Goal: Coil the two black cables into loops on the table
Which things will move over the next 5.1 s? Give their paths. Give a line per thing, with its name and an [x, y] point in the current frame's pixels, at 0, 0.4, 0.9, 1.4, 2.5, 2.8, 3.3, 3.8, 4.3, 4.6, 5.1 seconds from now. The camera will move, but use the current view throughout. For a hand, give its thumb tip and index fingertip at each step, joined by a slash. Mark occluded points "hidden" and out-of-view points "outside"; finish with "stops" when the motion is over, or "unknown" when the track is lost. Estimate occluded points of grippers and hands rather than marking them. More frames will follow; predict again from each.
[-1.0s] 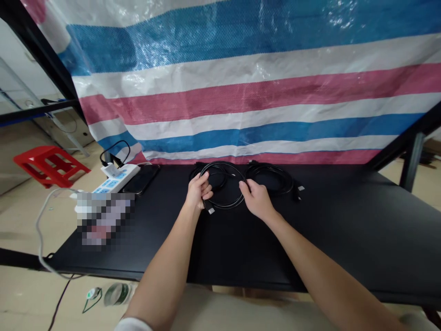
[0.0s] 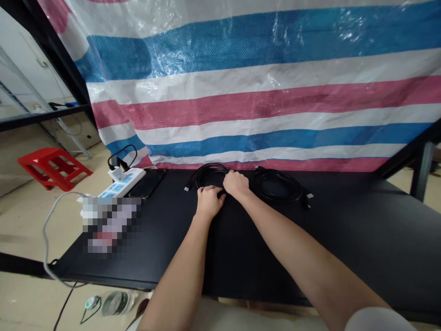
black cable: [212, 179] [215, 182] [224, 182] stops
black cable: [277, 186] [277, 186] [273, 183] [273, 184] [272, 176] [254, 175] [250, 182] [252, 173] [263, 173] [262, 173] [257, 181]
left hand: [222, 195]/[224, 193] [226, 195]/[227, 192] [221, 195]/[228, 193] [223, 188]/[220, 180] [245, 188]/[242, 188] [199, 169]/[208, 190] [178, 173]/[189, 188] [171, 175]/[183, 190] [194, 168]/[197, 189] [203, 171]/[201, 193] [226, 176]/[223, 199]
right hand: [228, 177]/[229, 175] [237, 175]/[237, 176] [295, 183]/[293, 182] [294, 184]/[293, 186] [309, 178]/[295, 178] [315, 175]/[312, 176] [323, 172]/[327, 176] [290, 181]/[322, 170] [320, 165]/[314, 178] [280, 179]/[300, 178] [310, 169]/[289, 192]

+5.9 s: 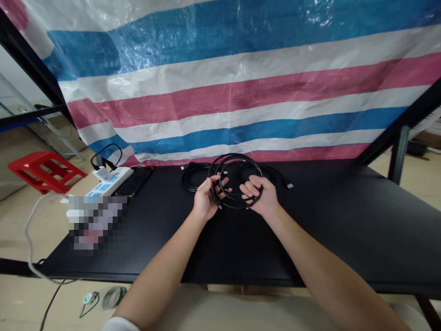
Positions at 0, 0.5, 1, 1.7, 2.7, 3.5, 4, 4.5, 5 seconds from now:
black cable: [236, 180] [221, 179] [195, 172] [195, 177] [203, 175] stops
black cable: [267, 175] [267, 175] [267, 175] [267, 175] [258, 176] [257, 176] [259, 172] [250, 172] [239, 173]
left hand: [212, 174]/[216, 178] [204, 176]/[200, 165] unknown
right hand: [250, 175]/[259, 187] [231, 178]/[234, 186] [212, 166]/[213, 171] [210, 170]/[213, 165] [271, 171]/[269, 168] [272, 179]/[275, 178] [271, 161]/[269, 159] [260, 169]/[254, 169] [279, 174]/[278, 168]

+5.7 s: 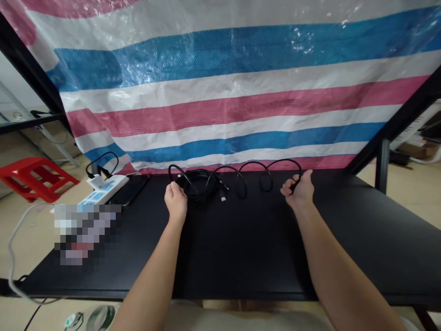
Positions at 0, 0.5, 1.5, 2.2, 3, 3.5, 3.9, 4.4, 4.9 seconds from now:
black cable: hidden hidden hidden hidden hidden hidden [196, 185] [217, 192] [253, 185]
black cable: [199, 184] [199, 184] [199, 184] [199, 184] hidden hidden [196, 184] [217, 191] [253, 184]
black cable: [236, 177] [232, 178] [230, 179] [238, 186] [200, 178] [198, 184] [197, 183] [218, 189] [253, 183]
black cable: hidden hidden hidden hidden hidden hidden [197, 187] [218, 193] [253, 186]
left hand: [173, 178]/[177, 190] [177, 178]/[180, 188] [185, 178]/[184, 185] [211, 182]/[211, 197] [188, 179]/[179, 175] [191, 190]/[184, 181] [188, 191]/[180, 185] [181, 186]/[180, 186] [186, 190]/[185, 189]
right hand: [294, 166]/[294, 178] [263, 180]/[281, 176] [270, 167]/[268, 179] [248, 182]/[259, 191] [215, 174]/[215, 183] [209, 176]/[213, 172] [197, 202]/[201, 194] [221, 210]/[226, 202] [256, 187]/[259, 193]

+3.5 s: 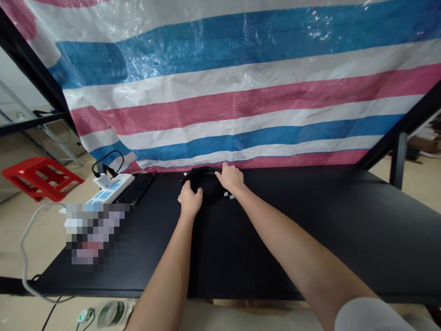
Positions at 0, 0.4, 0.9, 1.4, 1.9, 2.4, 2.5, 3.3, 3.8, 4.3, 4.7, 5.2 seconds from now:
black cable: hidden [204, 183] [227, 190] [266, 182] stops
black cable: hidden [204, 182] [227, 189] [266, 181] [269, 179] stops
black cable: [205, 181] [205, 181] [227, 187] [262, 179] [265, 178] [261, 173] [261, 173] [240, 172] [231, 168] [231, 177] [230, 174] [229, 174]
black cable: hidden [205, 184] [227, 190] [262, 183] [265, 182] hidden hidden hidden hidden hidden hidden hidden
left hand: [198, 188]/[191, 178] [196, 188]/[187, 183] [189, 184]/[188, 184] [194, 188]/[193, 186] [198, 187]/[199, 185] [215, 189]/[213, 183] [229, 196]/[225, 186] [190, 182]/[196, 191] [185, 185]/[186, 187] [182, 186]/[182, 189] [180, 186]/[178, 189] [179, 186]/[177, 190]
right hand: [216, 173]/[220, 169] [205, 200]/[209, 192] [230, 208]/[235, 199] [266, 184]/[269, 190] [283, 176]/[283, 179] [279, 177]/[280, 173] [279, 180]/[280, 176] [285, 180]/[283, 181] [285, 181]/[282, 182] [301, 165]/[300, 174] [306, 168]/[310, 168] [259, 179]/[282, 170]

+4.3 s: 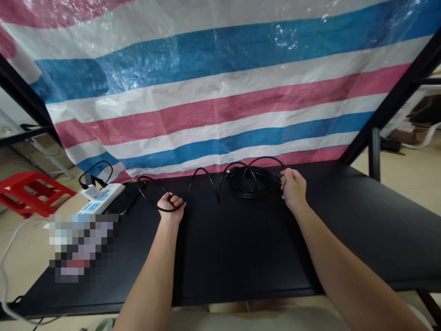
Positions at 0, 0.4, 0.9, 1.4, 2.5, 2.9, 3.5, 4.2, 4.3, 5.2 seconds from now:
black cable: [217, 181] [215, 178] [214, 178] [229, 172] [238, 177] [220, 185] [220, 189] [212, 192] [211, 192] [191, 189]
left hand: [170, 193]/[169, 196] [168, 193]/[166, 196] [168, 194]/[165, 197] [168, 194]/[165, 197] [193, 185]/[192, 196] [201, 188]/[200, 202] [202, 189]/[202, 199] [195, 191]/[195, 183] unknown
right hand: [283, 166]/[283, 174] [284, 168]/[289, 168] [243, 181]/[265, 171] [282, 160]/[284, 172] [260, 165]/[263, 181] [254, 172]/[245, 192] [228, 184]/[238, 195] [221, 195]/[225, 191] [218, 199]/[224, 190] [207, 197]/[206, 185]

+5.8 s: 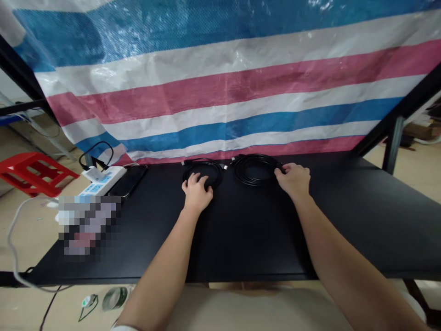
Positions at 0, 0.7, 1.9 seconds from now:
black cable: [258, 169] [261, 160] [232, 158]
left hand: [210, 187]/[212, 180] [205, 181]/[204, 176] [179, 171]/[186, 177]
right hand: [276, 169]/[278, 169] [282, 157]/[285, 163] [285, 167]/[286, 165]

